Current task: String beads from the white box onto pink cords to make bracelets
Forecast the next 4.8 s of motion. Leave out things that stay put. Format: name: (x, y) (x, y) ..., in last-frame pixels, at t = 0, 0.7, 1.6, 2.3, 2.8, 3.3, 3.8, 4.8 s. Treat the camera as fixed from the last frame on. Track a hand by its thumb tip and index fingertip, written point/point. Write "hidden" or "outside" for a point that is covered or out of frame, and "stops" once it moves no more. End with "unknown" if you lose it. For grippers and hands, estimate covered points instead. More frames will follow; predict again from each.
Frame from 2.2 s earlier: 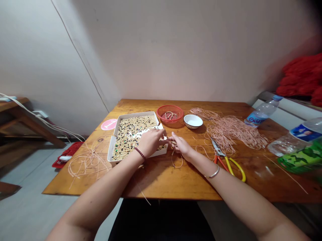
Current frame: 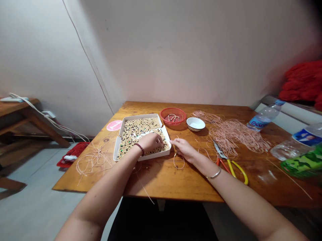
left hand: (163, 146)/(162, 146) (166, 146)/(166, 145) (166, 146)/(164, 146) (166, 144)/(166, 143) (168, 141)/(169, 142) (169, 139)/(169, 138) (172, 141)/(171, 139) (173, 140)/(171, 134)

